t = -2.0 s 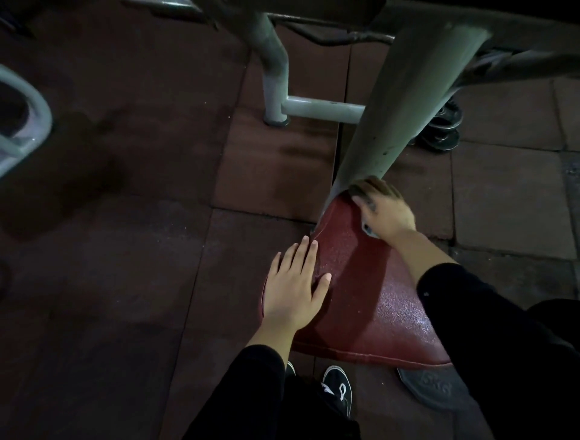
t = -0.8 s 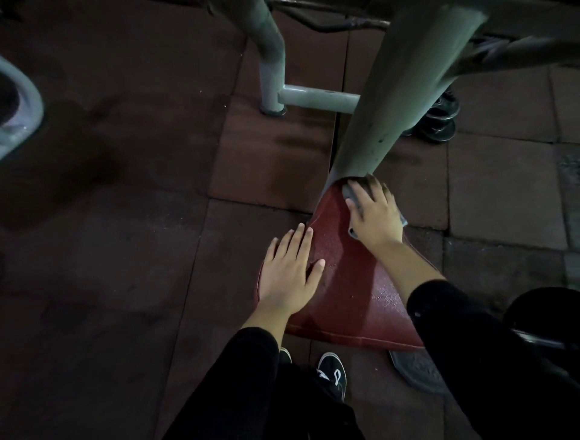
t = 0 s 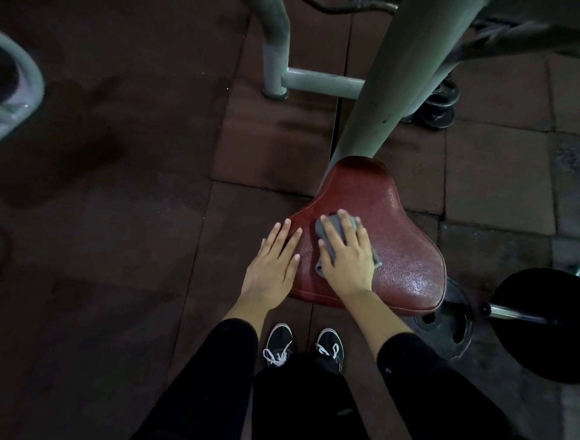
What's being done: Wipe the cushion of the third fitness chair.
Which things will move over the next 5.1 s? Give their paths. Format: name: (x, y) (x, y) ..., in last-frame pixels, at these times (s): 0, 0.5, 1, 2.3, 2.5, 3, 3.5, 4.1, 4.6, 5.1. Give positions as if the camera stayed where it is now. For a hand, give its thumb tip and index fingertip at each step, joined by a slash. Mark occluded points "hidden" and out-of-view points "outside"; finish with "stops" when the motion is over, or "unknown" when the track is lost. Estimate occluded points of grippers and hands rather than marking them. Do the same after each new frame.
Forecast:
gray cleaning cloth: (343, 243) (354, 229) (361, 230) (324, 241) (318, 241) (320, 252) (316, 261) (311, 261) (348, 244) (343, 248)
left hand: (297, 254)/(296, 227) (295, 253)/(292, 225) (295, 252)/(290, 225) (337, 246)/(326, 215) (329, 247)/(309, 214) (325, 252)/(323, 225) (320, 266)/(323, 236) (314, 263)/(317, 234) (357, 241)/(348, 212) (298, 244)/(294, 221)
right hand: (323, 242)/(325, 219) (336, 223)/(336, 202) (344, 223)/(343, 202) (383, 251)/(386, 225) (381, 250)/(386, 225) (380, 251)/(385, 226) (374, 249)/(383, 226) (375, 249)/(383, 226) (377, 249)/(384, 230) (330, 246)/(334, 219)

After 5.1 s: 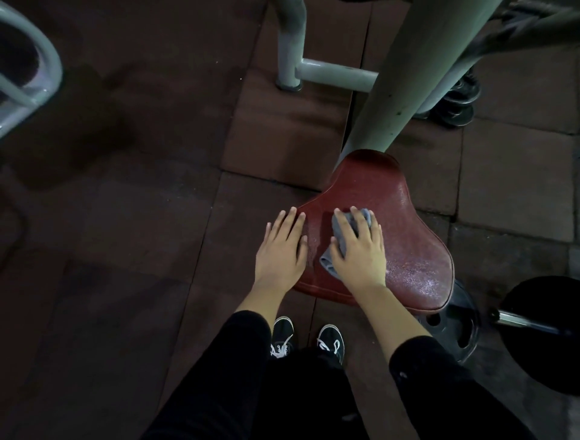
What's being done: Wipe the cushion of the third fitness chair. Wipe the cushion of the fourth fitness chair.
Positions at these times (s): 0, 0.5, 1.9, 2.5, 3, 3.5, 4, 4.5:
gray cleaning cloth: (348, 242) (345, 250) outside outside outside outside outside outside
left hand: (303, 236)/(300, 212) (297, 243)/(296, 218) outside outside outside outside outside outside
right hand: (335, 239)/(340, 213) (338, 250)/(335, 226) outside outside outside outside outside outside

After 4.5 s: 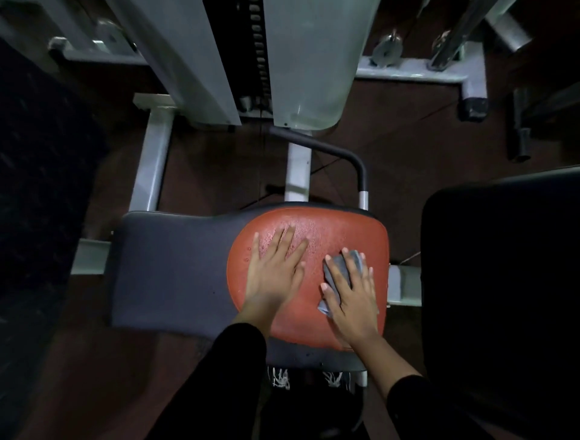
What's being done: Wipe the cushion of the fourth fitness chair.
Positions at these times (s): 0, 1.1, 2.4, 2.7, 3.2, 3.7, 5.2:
gray cleaning cloth: (343, 281) (341, 259) (361, 309) (357, 298) (358, 315) (355, 313) (303, 232)
left hand: (302, 262)/(304, 239) (301, 259)/(305, 233) (295, 274)/(296, 246) (290, 282)/(291, 255) (283, 282)/(285, 255) (283, 283)/(286, 257) (280, 281)/(256, 260)
right hand: (325, 281)/(328, 255) (325, 258)/(322, 235) (352, 311)/(360, 283) (346, 299)/(352, 272) (355, 322)/(348, 294) (353, 322)/(345, 294) (298, 238)/(285, 217)

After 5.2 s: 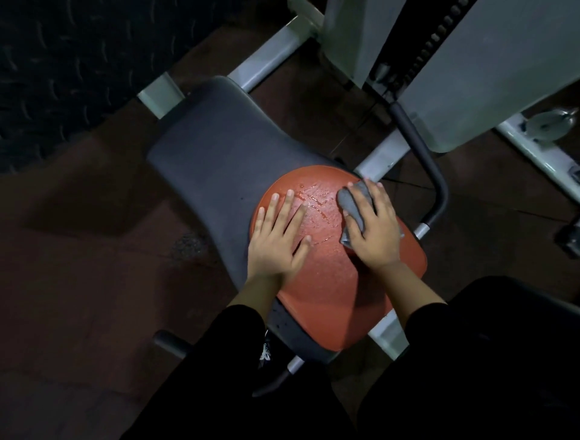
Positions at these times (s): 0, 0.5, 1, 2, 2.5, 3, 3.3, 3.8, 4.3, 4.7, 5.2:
gray cleaning cloth: (359, 210) (371, 241) (368, 239) (318, 182) (330, 218) (319, 224) (313, 182) (320, 181) (283, 197) (277, 215) (274, 249)
left hand: (306, 233)/(300, 200) (291, 228)/(293, 199) (291, 228)/(292, 200) (282, 240)/(263, 207) (274, 244)/(260, 210) (274, 244)/(261, 210) (275, 245)/(260, 210) (274, 245)/(261, 211) (297, 201)/(274, 173) (289, 230)/(283, 194) (280, 257)/(288, 231)
right hand: (350, 211)/(353, 186) (366, 247)/(360, 217) (362, 248)/(352, 219) (302, 181)/(303, 159) (327, 227)/(311, 201) (315, 236)/(297, 210) (299, 180)/(299, 156) (306, 180)/(301, 157) (326, 218)/(336, 186) (333, 219)/(340, 189) (335, 220)/(340, 190)

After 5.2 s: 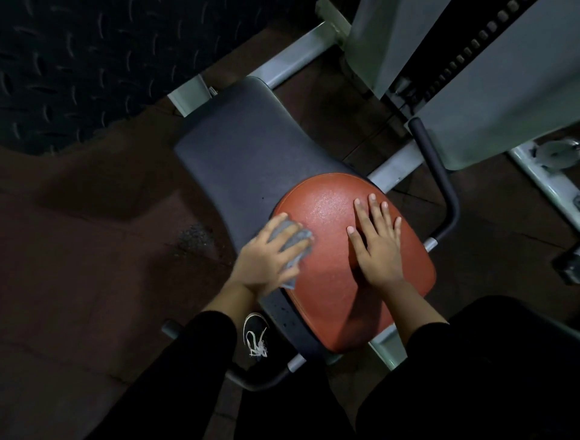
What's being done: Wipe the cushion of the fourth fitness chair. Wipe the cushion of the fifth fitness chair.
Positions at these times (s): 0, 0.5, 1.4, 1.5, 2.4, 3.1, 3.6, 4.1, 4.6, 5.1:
gray cleaning cloth: (291, 249) (291, 250) (305, 223) (313, 224) (322, 227) (329, 238) (149, 373) outside outside outside
left hand: (296, 258)/(306, 234) (307, 259)/(316, 242) (347, 225)/(341, 215) (357, 225)/(351, 212) (292, 225)/(296, 205) (285, 241)/(283, 209) (52, 436)/(24, 363) outside outside outside
right hand: (353, 228)/(360, 199) (352, 227)/(360, 199) (353, 226)/(359, 199) (359, 225)/(362, 201) (310, 225)/(336, 202) (317, 243)/(328, 205) (113, 400)/(116, 298) outside outside outside

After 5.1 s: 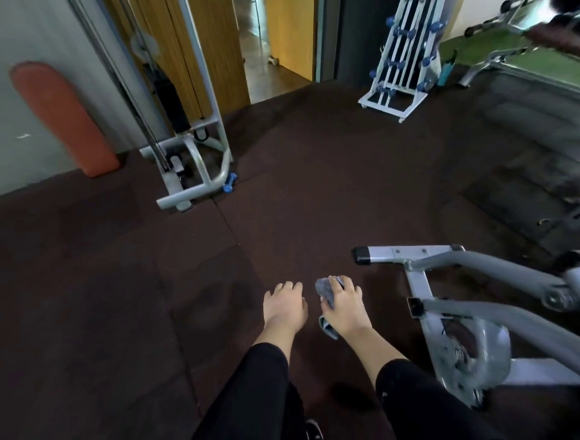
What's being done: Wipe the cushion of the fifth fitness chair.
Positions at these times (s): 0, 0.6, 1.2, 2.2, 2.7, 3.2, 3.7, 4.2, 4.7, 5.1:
gray cleaning cloth: (329, 299) (359, 161) (409, 97) (544, 94) outside outside outside outside outside outside
left hand: (304, 295)/(300, 283) (343, 150)/(342, 149) (398, 89)/(400, 91) (547, 75)/(557, 78) outside outside outside outside outside outside
right hand: (323, 299)/(329, 278) (354, 160)/(363, 154) (406, 96)/(415, 92) (542, 91)/(559, 93) outside outside outside outside outside outside

